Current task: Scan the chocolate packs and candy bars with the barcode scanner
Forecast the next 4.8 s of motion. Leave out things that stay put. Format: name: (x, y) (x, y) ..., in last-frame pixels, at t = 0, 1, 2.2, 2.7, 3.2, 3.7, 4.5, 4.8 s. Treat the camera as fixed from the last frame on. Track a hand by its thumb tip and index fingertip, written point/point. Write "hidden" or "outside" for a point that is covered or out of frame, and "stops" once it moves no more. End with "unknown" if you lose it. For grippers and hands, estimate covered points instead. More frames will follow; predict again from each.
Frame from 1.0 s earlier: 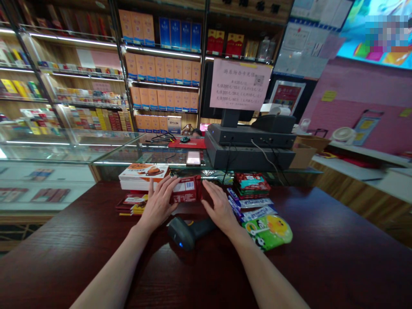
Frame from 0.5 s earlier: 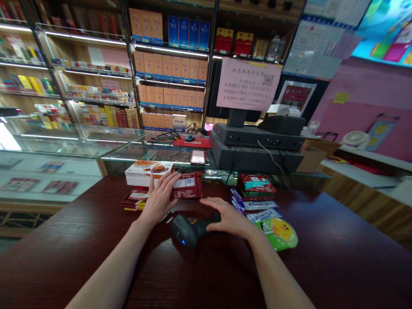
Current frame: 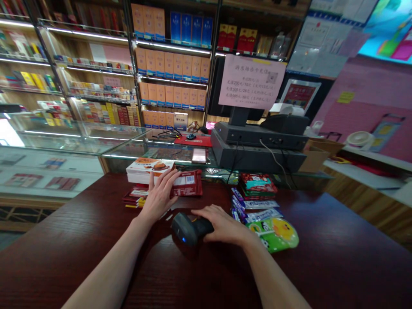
black barcode scanner: (193, 228) (204, 205) (199, 212) (191, 228) stops
red and teal chocolate pack: (186, 183) (185, 181) (184, 181) (185, 182) (185, 182) (188, 184) (197, 192) (198, 192)
left hand: (175, 194)/(180, 173) (173, 193)/(178, 172) (172, 192)/(178, 172) (172, 193)/(178, 172) (173, 192)/(178, 172) (176, 193)/(183, 174) (182, 198)/(192, 180) (185, 198)/(192, 180)
right hand: (203, 243)/(190, 213) (212, 215)/(205, 189) (207, 223)/(199, 194) (201, 238)/(188, 207) (200, 243)/(189, 210) (211, 197)/(209, 187) (206, 195)/(211, 183) (205, 196)/(207, 192)

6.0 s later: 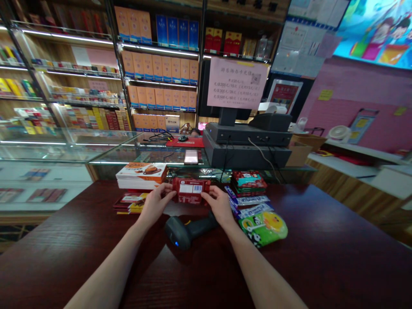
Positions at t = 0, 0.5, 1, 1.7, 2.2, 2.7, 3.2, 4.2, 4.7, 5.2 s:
red and teal chocolate pack: (191, 191) (190, 188) (187, 188) (189, 185) (190, 182) (184, 180) (182, 183) stops
left hand: (176, 192)/(175, 190) (173, 190)/(171, 190) (169, 190)/(171, 188) (170, 187)/(176, 181) (177, 196)/(177, 177) (171, 192)/(176, 177) (170, 192)/(175, 183) (169, 192)/(175, 187) (167, 192)/(172, 183) (168, 192)/(172, 183)
right hand: (202, 193)/(202, 191) (206, 190)/(203, 192) (207, 193)/(202, 188) (208, 192)/(202, 183) (203, 198)/(201, 178) (197, 194)/(194, 178) (193, 193)/(190, 180) stops

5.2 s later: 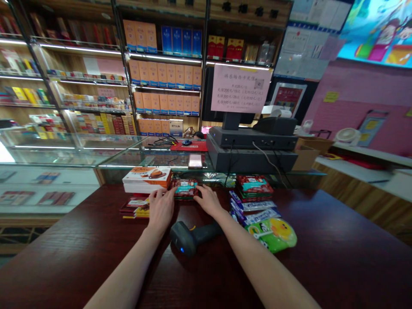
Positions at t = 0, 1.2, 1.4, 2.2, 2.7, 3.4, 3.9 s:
red and teal chocolate pack: (254, 184) (254, 184) (254, 184) (252, 184) (254, 186) (234, 184) (207, 183)
left hand: (173, 197)/(177, 188) (208, 188)/(215, 184) (221, 188)/(228, 182) (247, 189)/(244, 182) (246, 194)/(248, 186) (222, 194)/(227, 185) (196, 194)/(199, 185)
right hand: (195, 197)/(195, 186) (239, 188)/(237, 178) (249, 187)/(246, 177) (261, 189)/(261, 181) (264, 192)/(262, 184) (242, 190)/(239, 183) (216, 193)/(216, 181)

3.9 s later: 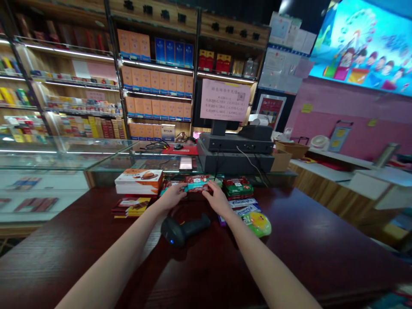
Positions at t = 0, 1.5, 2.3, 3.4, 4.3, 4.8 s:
red and teal chocolate pack: (196, 183) (184, 187) (186, 189) (185, 190) (181, 188) (179, 190)
left hand: (185, 193)/(189, 185) (168, 196)/(171, 193) (175, 194)/(174, 184) (176, 196)/(175, 182) (173, 198)/(168, 178) (170, 201)/(171, 178)
right hand: (204, 192)/(204, 181) (201, 193)/(196, 184) (198, 190)/(199, 191) (196, 191)/(197, 186) (191, 200)/(191, 181) (190, 202)/(189, 183)

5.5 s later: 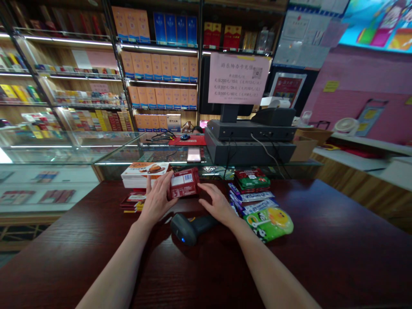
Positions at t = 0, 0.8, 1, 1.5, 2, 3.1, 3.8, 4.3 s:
black barcode scanner: (192, 227) (191, 227) (191, 225) (193, 218) (193, 208) (196, 205) (189, 218) (191, 217)
red and teal chocolate pack: (183, 183) (178, 182) (178, 181) (177, 181) (175, 181) (173, 179) (175, 179) (182, 182)
left hand: (175, 195)/(173, 172) (172, 193)/(168, 172) (171, 193)/(166, 171) (169, 193)/(166, 171) (168, 192)/(165, 172) (165, 190)/(163, 172) (167, 191)/(164, 172) (173, 192)/(172, 174)
right hand: (202, 200)/(197, 184) (192, 216)/(195, 218) (193, 210)/(196, 212) (200, 227)/(192, 204) (201, 214)/(194, 201) (203, 214)/(196, 197) (196, 228)/(189, 209) (202, 194)/(201, 182)

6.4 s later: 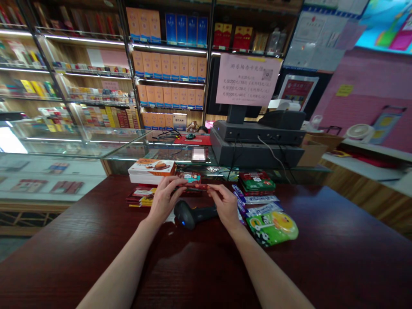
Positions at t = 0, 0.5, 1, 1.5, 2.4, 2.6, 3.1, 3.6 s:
left hand: (183, 187)/(186, 181) (184, 186)/(187, 183) (185, 187)/(185, 182) (184, 186)/(185, 182) (186, 188)/(185, 179) (186, 188)/(184, 185) (179, 182)/(173, 182) (176, 179)/(176, 177)
right hand: (211, 190)/(206, 187) (211, 189)/(206, 186) (211, 189)/(207, 187) (211, 189)/(207, 187) (217, 182)/(215, 185) (217, 182)/(215, 184) (212, 185)/(217, 174) (203, 191)/(203, 179)

